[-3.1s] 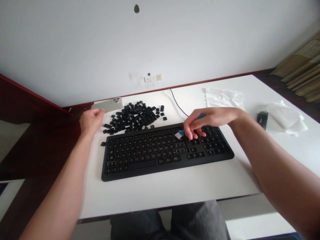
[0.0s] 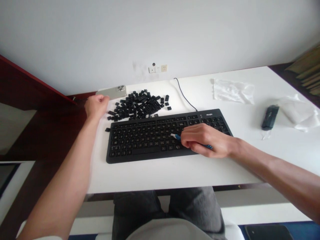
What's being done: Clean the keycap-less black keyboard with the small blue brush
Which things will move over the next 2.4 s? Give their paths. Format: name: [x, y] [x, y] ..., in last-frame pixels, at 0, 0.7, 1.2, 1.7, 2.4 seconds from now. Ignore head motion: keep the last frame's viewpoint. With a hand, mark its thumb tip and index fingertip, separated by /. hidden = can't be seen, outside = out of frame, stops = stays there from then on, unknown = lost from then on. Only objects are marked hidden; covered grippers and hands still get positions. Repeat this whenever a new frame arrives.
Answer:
small blue brush: [191, 141] [201, 130] [198, 133] [176, 132] [199, 114]
right hand: [190, 143]/[193, 149] [197, 121]/[210, 138] [193, 128]/[208, 144] [165, 132]/[185, 139] [191, 105]/[209, 116]

